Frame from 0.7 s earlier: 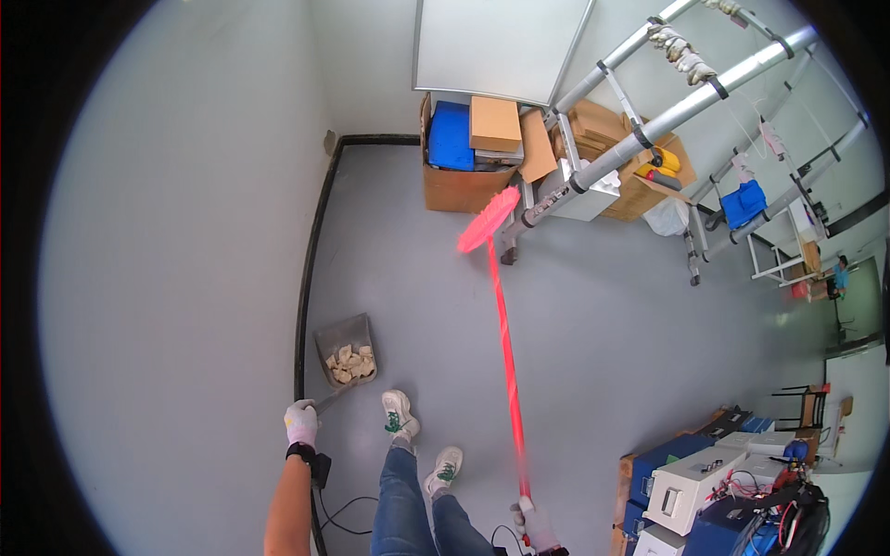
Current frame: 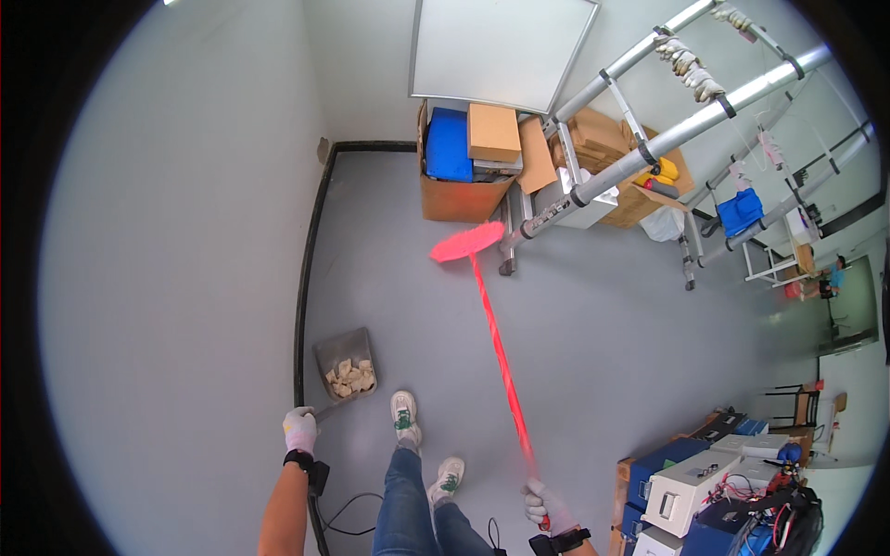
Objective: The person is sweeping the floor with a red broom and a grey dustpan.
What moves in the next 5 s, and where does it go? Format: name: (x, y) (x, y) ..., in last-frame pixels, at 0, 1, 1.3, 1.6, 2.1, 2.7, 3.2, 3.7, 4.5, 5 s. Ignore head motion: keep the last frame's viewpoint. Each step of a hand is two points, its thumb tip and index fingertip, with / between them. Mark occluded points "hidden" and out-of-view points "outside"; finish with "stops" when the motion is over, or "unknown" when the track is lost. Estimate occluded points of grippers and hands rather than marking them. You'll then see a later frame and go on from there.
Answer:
red broom: (498, 345) (517, 312) (559, 266) (556, 257) (542, 277) (512, 347) (502, 323) (551, 392) (573, 300) (607, 348)
grey dustpan with paper scraps: (346, 368) (344, 351) (354, 348) (351, 346) (349, 349) (343, 350) (348, 354) (346, 360) (384, 417) (402, 434)
left hand: (307, 416)/(313, 410) (298, 413)/(304, 409) (297, 420)/(302, 415) (292, 421)/(296, 418) (291, 424)/(295, 419) (297, 411)/(302, 407) (301, 406)/(306, 401) (298, 405)/(301, 399) (333, 512)/(324, 502) (338, 504)/(331, 493)
right hand: (533, 480)/(527, 495) (590, 460)/(600, 471) (660, 359)/(671, 369) (667, 324)/(682, 339) (660, 392)/(660, 410) (607, 487)/(602, 506) (567, 455)/(562, 480) outside (576, 391)/(575, 399) (641, 453)/(644, 449)

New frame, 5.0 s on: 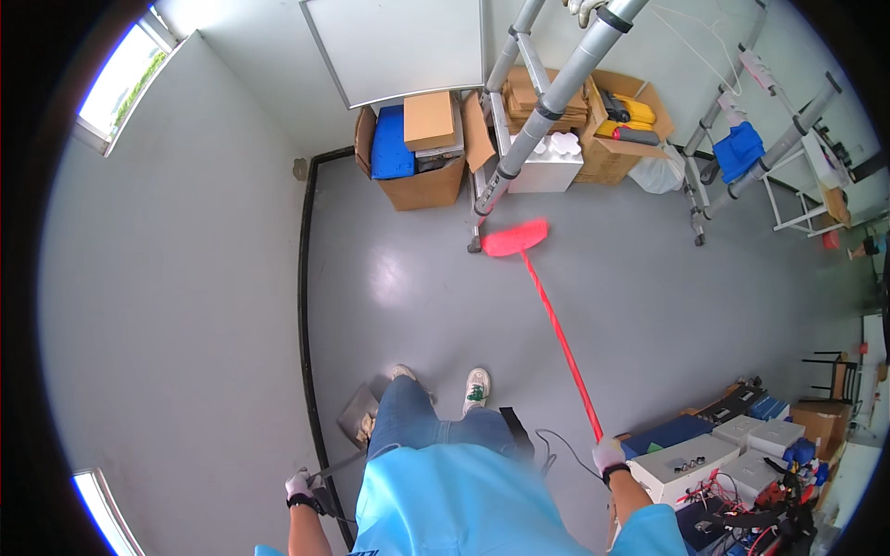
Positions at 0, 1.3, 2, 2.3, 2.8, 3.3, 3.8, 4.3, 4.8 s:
red broom: (559, 329) (525, 396) (447, 437) (361, 374) (476, 465) (530, 519) (534, 546) outside outside
grey dustpan with paper scraps: (362, 418) (365, 448) (349, 478) (347, 473) (371, 492) (409, 505) (424, 519) (421, 526) (412, 536)
left hand: (307, 474)/(305, 467) (321, 500)/(321, 493) (343, 524)/(343, 517) (343, 522)/(344, 517) (348, 538)/(345, 532) (346, 532)/(350, 531) (355, 535)/(355, 532) (354, 541)/(355, 541) (353, 545)/(352, 544)
right hand: (597, 446)/(604, 441) (538, 502)/(542, 500) (512, 553)/outside (416, 439)/(427, 453) (535, 543)/(544, 543) outside outside outside outside

